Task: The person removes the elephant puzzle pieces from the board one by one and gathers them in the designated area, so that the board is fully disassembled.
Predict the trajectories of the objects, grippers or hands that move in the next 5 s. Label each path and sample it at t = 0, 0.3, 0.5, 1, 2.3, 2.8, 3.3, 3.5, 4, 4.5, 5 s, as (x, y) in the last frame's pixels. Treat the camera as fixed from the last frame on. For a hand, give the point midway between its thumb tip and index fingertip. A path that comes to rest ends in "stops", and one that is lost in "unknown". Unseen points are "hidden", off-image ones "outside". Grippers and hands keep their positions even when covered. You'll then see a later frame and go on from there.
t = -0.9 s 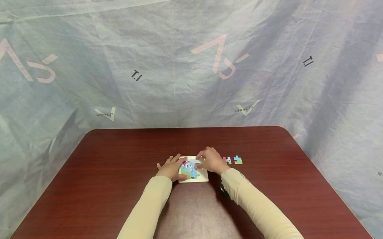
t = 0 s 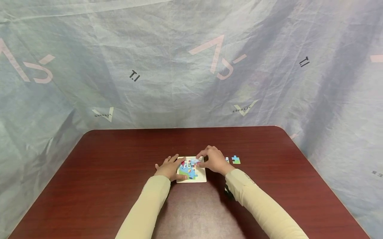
light blue and white puzzle piece: (195, 161) (197, 161) (200, 161) (207, 163) (215, 171) stops
right hand: (199, 162) (201, 162) (204, 162) (211, 164) (219, 172) (217, 170) (208, 167) (204, 167) (198, 167) (195, 169) (195, 170)

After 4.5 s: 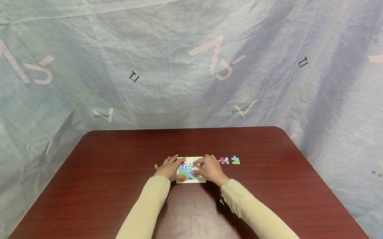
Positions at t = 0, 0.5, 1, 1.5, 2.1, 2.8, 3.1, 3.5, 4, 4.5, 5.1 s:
blue puzzle piece with elephant eye: (189, 168) (190, 168) (190, 168) (191, 167) (193, 166) (200, 165) (203, 165) (212, 166) (220, 167) (226, 167) (227, 170)
right hand: (195, 169) (194, 170) (195, 170) (195, 170) (197, 169) (205, 167) (208, 167) (215, 166) (224, 168) (230, 169) (230, 171)

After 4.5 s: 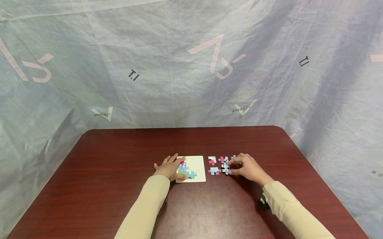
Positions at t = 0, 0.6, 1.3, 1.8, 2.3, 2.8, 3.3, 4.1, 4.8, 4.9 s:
right hand: (230, 169) (230, 170) (222, 168) (212, 169) (205, 172) (197, 175) (194, 176) stops

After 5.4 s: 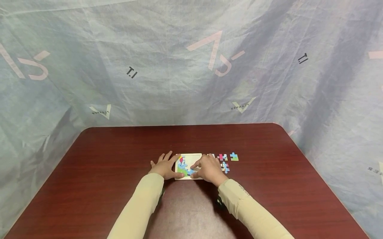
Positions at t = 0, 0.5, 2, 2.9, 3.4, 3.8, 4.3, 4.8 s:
blue and green puzzle piece: (190, 173) (190, 172) (191, 171) (193, 169) (193, 169) (194, 166) (200, 164) (206, 163)
right hand: (193, 174) (193, 174) (195, 173) (196, 170) (197, 170) (198, 168) (204, 165) (209, 164)

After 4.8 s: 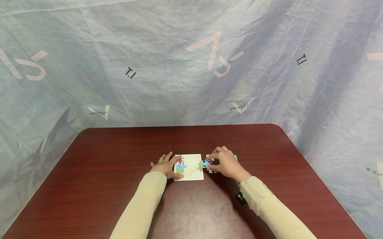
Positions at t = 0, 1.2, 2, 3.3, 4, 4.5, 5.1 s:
blue and green puzzle piece: (205, 164) (226, 166) (235, 167) stops
right hand: (208, 165) (230, 166) (239, 167) (230, 164) (214, 163) (204, 162) (195, 161)

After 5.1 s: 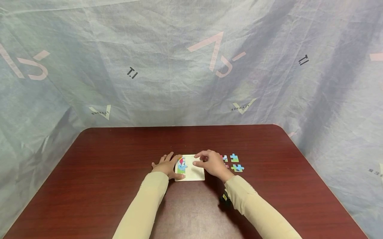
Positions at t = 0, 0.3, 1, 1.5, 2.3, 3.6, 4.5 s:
yellow and pink puzzle piece: (182, 161) (182, 161) (181, 161) (182, 160) (184, 160) (187, 157) (202, 160)
right hand: (196, 161) (192, 161) (187, 162) (186, 163) (188, 163) (190, 158) (205, 161)

